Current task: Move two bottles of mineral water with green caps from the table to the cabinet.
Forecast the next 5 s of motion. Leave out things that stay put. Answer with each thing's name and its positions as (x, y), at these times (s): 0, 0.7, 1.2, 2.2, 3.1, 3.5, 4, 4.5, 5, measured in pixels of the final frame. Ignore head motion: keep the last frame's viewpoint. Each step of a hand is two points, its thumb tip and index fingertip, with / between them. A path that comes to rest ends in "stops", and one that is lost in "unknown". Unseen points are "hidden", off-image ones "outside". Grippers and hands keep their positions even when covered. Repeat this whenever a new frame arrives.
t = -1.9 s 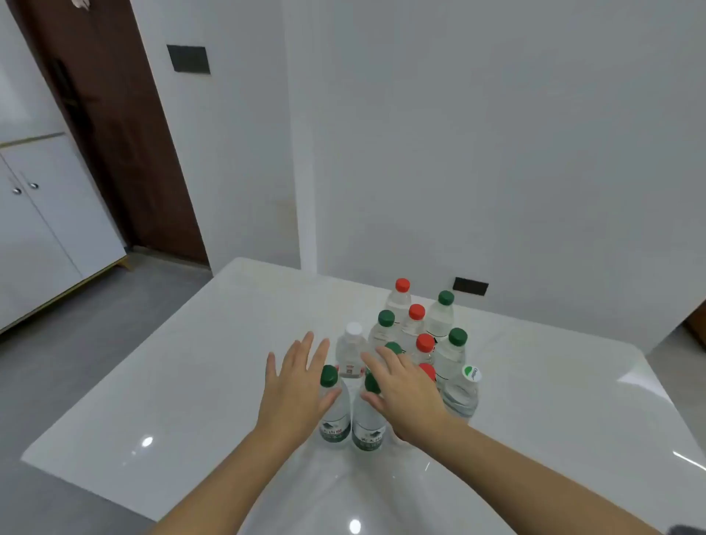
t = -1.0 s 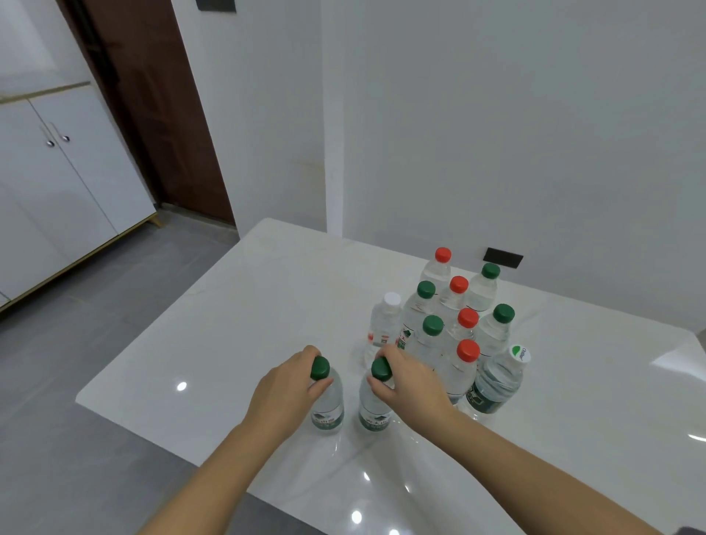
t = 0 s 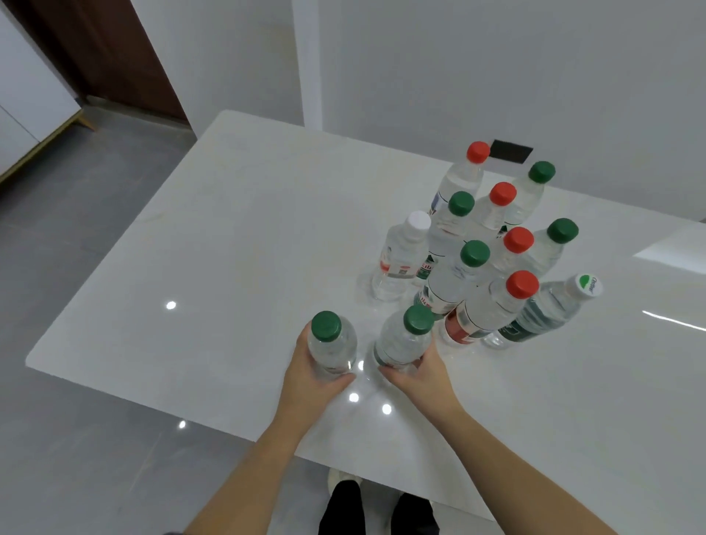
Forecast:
green-capped water bottle: (332, 346) (304, 304) hidden hidden hidden hidden hidden outside outside
green-capped water bottle: (403, 340) (415, 276) hidden hidden hidden hidden outside outside outside
left hand: (356, 375)/(323, 331) (351, 340)/(319, 317) (176, 313)/outside unknown
right hand: (377, 368)/(405, 323) (373, 333)/(387, 300) (303, 254)/(344, 82) unknown

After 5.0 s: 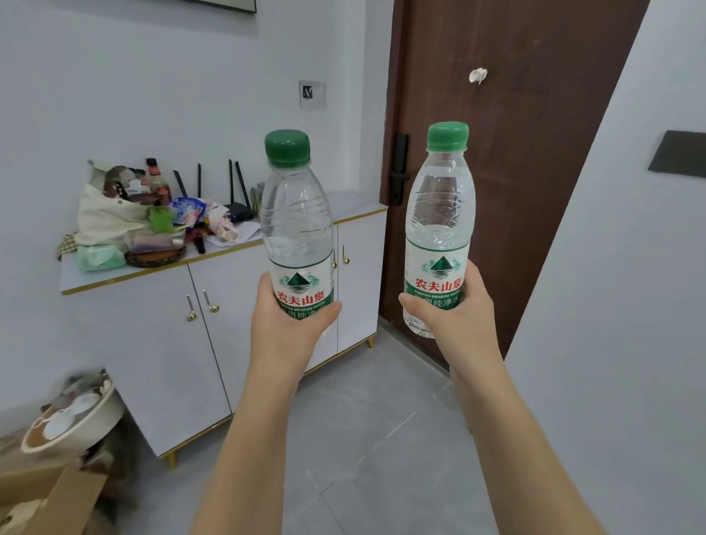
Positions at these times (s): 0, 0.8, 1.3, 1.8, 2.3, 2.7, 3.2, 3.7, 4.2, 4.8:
green-capped water bottle: (298, 234) (332, 172) (338, 176) (352, 163) (342, 179) (342, 195) (340, 206) (337, 202) (329, 191) (326, 188)
green-capped water bottle: (438, 232) (407, 168) (402, 164) (411, 149) (388, 161) (377, 171) (366, 176) (362, 174) (352, 169) (347, 167)
left hand: (342, 306)/(307, 273) (356, 197)/(340, 180) (362, 192)/(347, 178) (384, 173)/(369, 163) (369, 181)/(357, 175) (360, 190)/(349, 185) (357, 197)/(350, 194) (356, 196)/(348, 188) (347, 189)/(336, 184) (342, 187)/(333, 183)
right hand: (400, 299)/(432, 255) (387, 204)/(405, 184) (386, 192)/(401, 176) (402, 173)/(410, 158) (381, 182)/(387, 170) (370, 190)/(377, 181) (360, 196)/(365, 187) (359, 197)/(364, 187) (352, 190)/(358, 188) (348, 186)/(351, 187)

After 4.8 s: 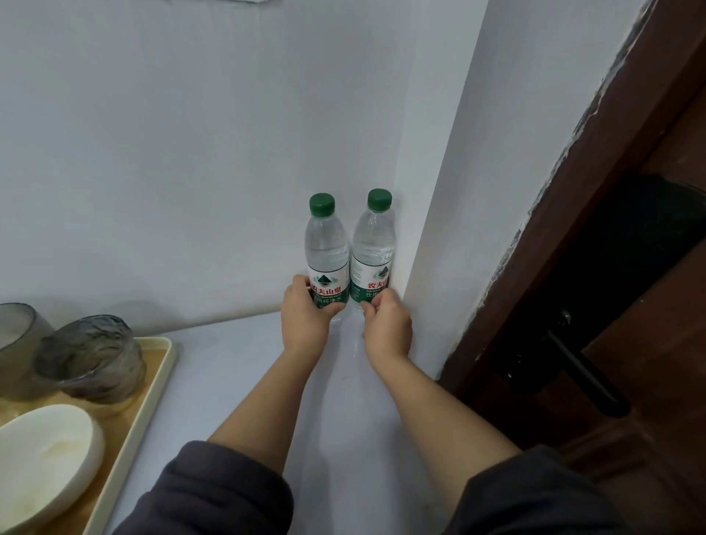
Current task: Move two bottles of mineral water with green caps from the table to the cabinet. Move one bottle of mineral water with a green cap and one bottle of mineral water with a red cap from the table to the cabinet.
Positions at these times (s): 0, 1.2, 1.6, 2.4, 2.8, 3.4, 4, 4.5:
green-capped water bottle: (373, 252) (380, 270) hidden hidden hidden hidden hidden hidden
left hand: (343, 305)/(318, 290) (306, 519)/(252, 481) outside unknown
right hand: (367, 303)/(374, 307) (320, 467)/(315, 392) outside unknown

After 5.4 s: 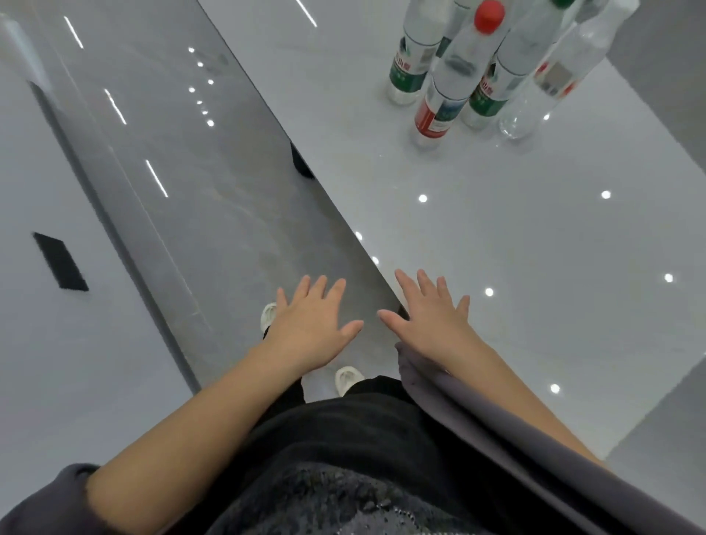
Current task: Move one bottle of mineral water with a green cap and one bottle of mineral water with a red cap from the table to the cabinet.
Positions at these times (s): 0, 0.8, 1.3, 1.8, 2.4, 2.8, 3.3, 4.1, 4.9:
green-capped water bottle: (417, 50) (417, 50) (417, 50) (422, 51) (408, 84) (348, 192) (325, 448) hidden hidden
red-capped water bottle: (453, 79) (453, 79) (455, 92) (424, 129) (405, 150) (314, 262) outside hidden hidden
left hand: (360, 315)/(340, 271) (357, 132)/(358, 106) (371, 89)/(385, 49) (404, 74)/(433, 38) (386, 99)/(404, 91) (310, 202)/(336, 193) (202, 404)/(294, 416) unknown
right hand: (380, 306)/(400, 266) (408, 145)/(454, 142) (415, 98)/(460, 109) (395, 119)/(414, 146) (384, 135)/(396, 162) (308, 236)/(312, 256) (153, 461)/outside unknown

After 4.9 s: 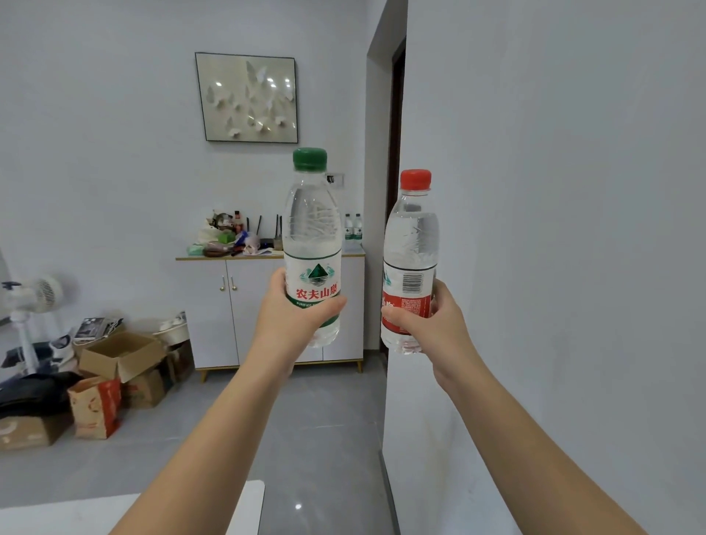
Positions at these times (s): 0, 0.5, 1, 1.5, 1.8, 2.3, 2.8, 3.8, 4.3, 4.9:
green-capped water bottle: (313, 248) (327, 226) (317, 212) (300, 202) (301, 205) (314, 200) (321, 202) (331, 233) stops
red-capped water bottle: (409, 263) (384, 231) (361, 217) (339, 202) (336, 206) (344, 204) (348, 207) (344, 230) stops
left hand: (345, 297)/(316, 269) (348, 253)/(329, 238) (333, 233)/(321, 221) (311, 217)/(302, 208) (310, 219)/(303, 211) (322, 212)/(316, 206) (329, 213)/(322, 208) (334, 242)/(330, 237) stops
right hand: (383, 309)/(406, 277) (367, 258)/(386, 238) (348, 235)/(363, 220) (326, 217)/(338, 205) (325, 219)/(335, 209) (336, 216)/(343, 207) (341, 216)/(349, 210) (340, 242)/(347, 237) stops

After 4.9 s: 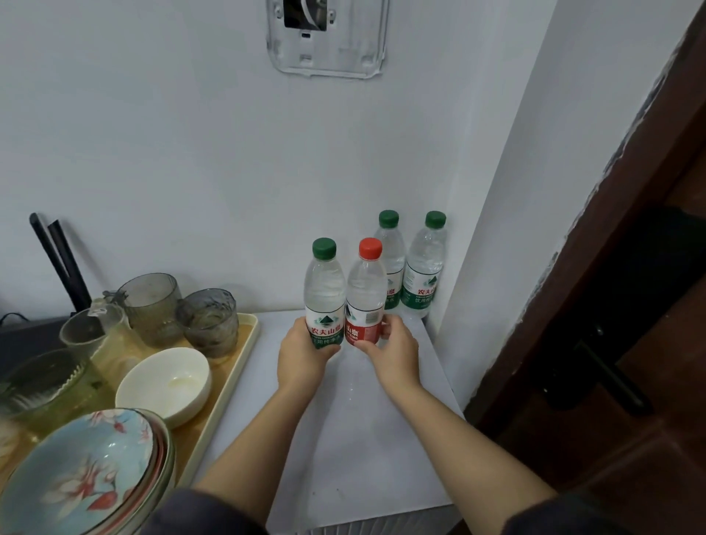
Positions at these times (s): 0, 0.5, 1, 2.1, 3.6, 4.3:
green-capped water bottle: (324, 297) (321, 268) (321, 264) (323, 274) hidden hidden
red-capped water bottle: (365, 296) (358, 270) (355, 262) (358, 273) hidden hidden
left hand: (338, 346)/(318, 328) (334, 316)/(314, 302) (333, 308)/(311, 295) (323, 452)/(257, 417) unknown
right hand: (353, 342)/(375, 324) (352, 314)/(371, 313) (350, 303)/(368, 303) (337, 430)/(332, 371) unknown

